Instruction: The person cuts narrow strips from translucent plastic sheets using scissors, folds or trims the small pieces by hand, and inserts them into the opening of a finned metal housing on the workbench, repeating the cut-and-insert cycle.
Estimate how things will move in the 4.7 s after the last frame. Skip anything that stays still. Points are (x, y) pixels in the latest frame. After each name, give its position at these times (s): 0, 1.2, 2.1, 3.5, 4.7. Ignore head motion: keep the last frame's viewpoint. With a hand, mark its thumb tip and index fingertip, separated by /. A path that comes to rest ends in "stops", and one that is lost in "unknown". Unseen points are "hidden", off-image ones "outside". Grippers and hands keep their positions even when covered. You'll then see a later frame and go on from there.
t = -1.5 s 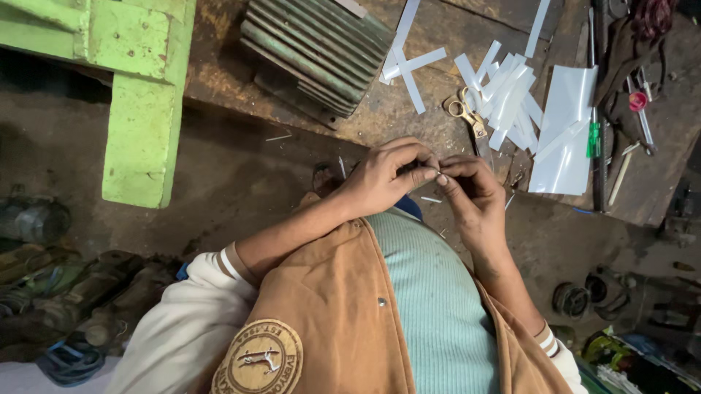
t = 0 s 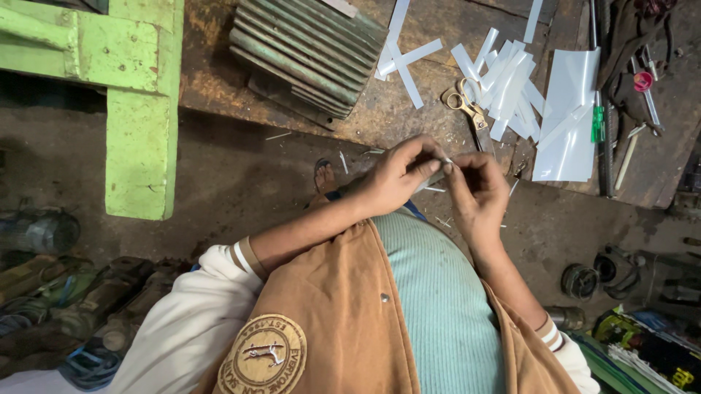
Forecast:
gold-handled scissors: (474, 116) (464, 117) (455, 152) (464, 131) (459, 117)
narrow translucent plastic strip: (447, 162) (402, 101) (405, 107) (397, 103) (392, 109)
left hand: (439, 165)/(442, 158) (434, 136)/(436, 132) (421, 147)/(430, 131) (437, 127)/(435, 121) (424, 140)/(433, 133)
right hand: (450, 166)/(456, 166) (454, 111)/(474, 91) (436, 127)/(439, 115) (452, 118)/(464, 107) (449, 106)/(469, 91)

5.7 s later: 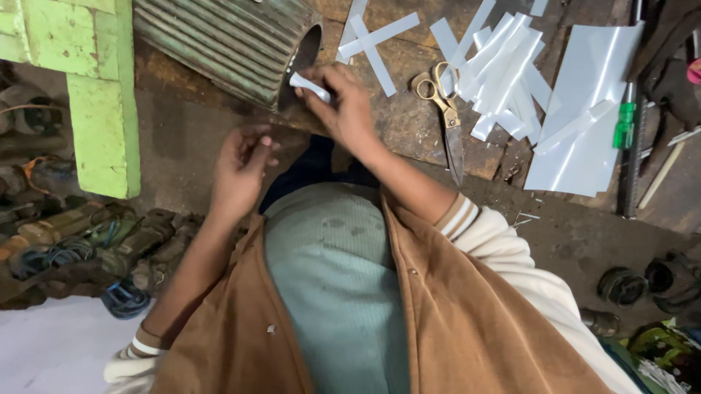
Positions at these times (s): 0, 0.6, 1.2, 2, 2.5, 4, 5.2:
finned green metal motor housing: (228, 42) (228, 42) (228, 42) (230, 37) (227, 40) (227, 22) (227, 22)
left hand: (266, 142)/(266, 132) (266, 141)/(267, 133) (228, 126)/(229, 121) outside outside (390, 153)/(397, 124) (369, 150)/(372, 140)
right hand: (303, 95)/(307, 77) (292, 79)/(299, 70) (314, 102)/(318, 89) (304, 105)/(300, 89) (328, 114)/(318, 90) (471, 132)/(483, 122) (399, 178)/(407, 170)

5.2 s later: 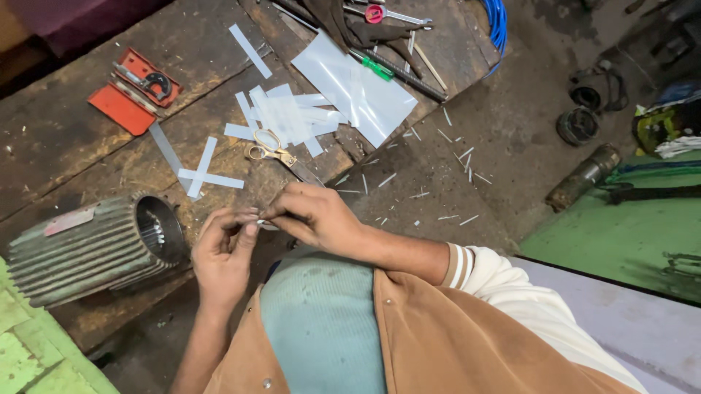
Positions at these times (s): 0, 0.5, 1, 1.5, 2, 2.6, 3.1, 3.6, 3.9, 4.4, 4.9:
gold-handled scissors: (286, 158) (286, 158) (286, 158) (286, 158) (286, 158) (286, 158) (293, 153) (297, 168) (309, 186) (312, 201) (308, 186)
narrow translucent plastic strip: (264, 223) (261, 236) (250, 251) (251, 238) (268, 240) (284, 224) (241, 198) (243, 191) (243, 192) (270, 198) (267, 177)
left hand: (252, 227)/(249, 220) (263, 243)/(251, 231) (253, 256)/(247, 235) (252, 234)/(250, 227) (260, 232)/(259, 225) (275, 215)/(269, 206) (279, 205)/(274, 189) (281, 207)/(273, 180) (280, 204)/(273, 182) (296, 227)/(299, 221) (256, 188)/(247, 183)
right hand: (276, 221)/(273, 212) (269, 238)/(270, 231) (262, 236)/(264, 221) (262, 250)/(259, 238) (271, 231)/(268, 223) (291, 209)/(293, 207) (281, 156)/(279, 137) (281, 173)/(278, 158) (285, 184)/(279, 172) (277, 191)/(282, 200) (280, 180)/(282, 171)

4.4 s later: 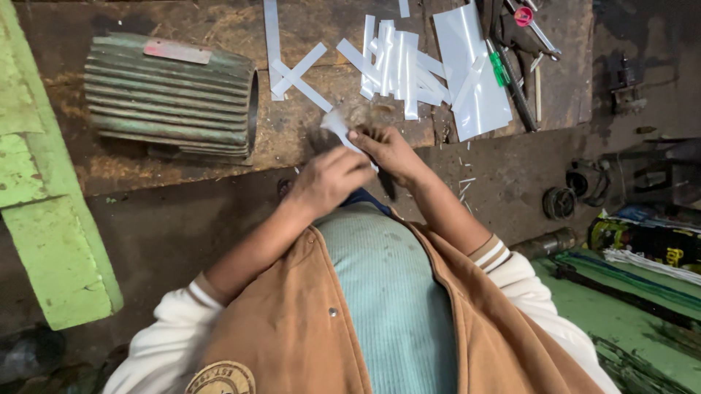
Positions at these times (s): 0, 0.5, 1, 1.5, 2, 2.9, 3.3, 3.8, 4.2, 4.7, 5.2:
gold-handled scissors: (379, 159) (389, 144) (371, 141) (372, 142) (376, 109) stops
narrow translucent plastic strip: (346, 136) (360, 115) (313, 120) (314, 119) hidden hidden hidden (252, 106) hidden hidden hidden
left hand: (362, 177)/(369, 172) (352, 120)/(346, 111) (345, 150)/(348, 129) (344, 150)/(347, 129) (334, 134)/(342, 122) (263, 179)/(259, 169) (255, 184)/(253, 176) (245, 184)/(247, 177) (229, 182)/(229, 177) (158, 155)/(156, 149) (173, 106)/(169, 95)
right hand: (351, 132)/(348, 143) (366, 124)/(369, 115) (348, 127)/(355, 117) (349, 131)/(351, 119) (367, 109)/(376, 88) (251, 109)/(246, 97) (249, 108)/(249, 88) (271, 128)/(266, 109) (263, 124)/(257, 105) (286, 120)/(282, 101) (341, 124)/(339, 115)

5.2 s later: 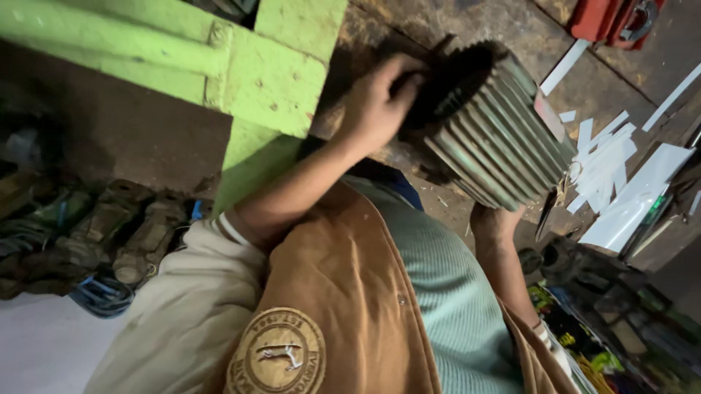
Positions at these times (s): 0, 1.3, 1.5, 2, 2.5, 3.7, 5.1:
narrow translucent plastic strip: hidden hidden hidden (551, 189) (534, 213) (536, 210) (524, 199)
left hand: (421, 82)/(422, 66) (410, 23)/(429, 29) (346, 68)/(345, 64) (479, 233)/(481, 228) (573, 254)/(582, 245) (578, 250)/(573, 237) (553, 237)/(559, 231)
right hand: (511, 171)/(510, 157) (492, 161)/(499, 142) (553, 181)/(564, 169) (533, 218)/(539, 212) (578, 232)/(584, 233) (576, 239)/(582, 235) (563, 255)/(576, 254)

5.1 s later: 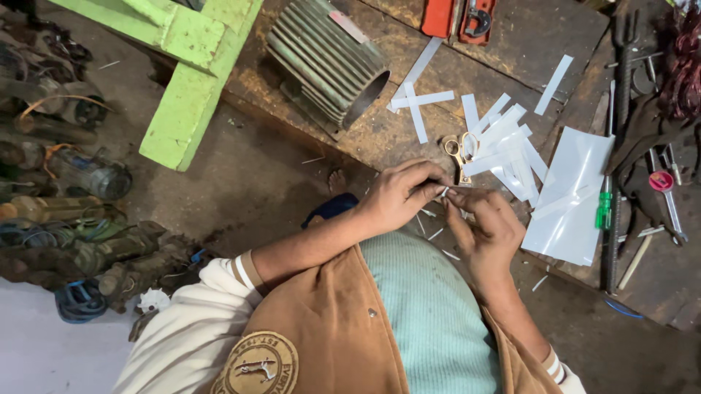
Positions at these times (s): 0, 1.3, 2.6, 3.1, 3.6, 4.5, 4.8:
gold-handled scissors: (461, 171) (458, 164) (456, 178) (449, 191) (442, 204) (451, 182) (435, 194)
narrow translucent plastic strip: (444, 192) (386, 133) (413, 152) (411, 152) (429, 190) (399, 152) (400, 155)
left hand: (436, 187)/(440, 179) (425, 156)/(429, 150) (418, 182)/(435, 163) (420, 180)/(432, 165) (406, 212)/(415, 213) (427, 170)/(430, 165) (409, 183)/(421, 169)
right hand: (448, 204)/(456, 197) (449, 169)/(488, 152) (442, 165)/(453, 157) (440, 167)/(446, 159) (436, 172)/(433, 182) (446, 165)/(458, 160) (428, 171)/(435, 162)

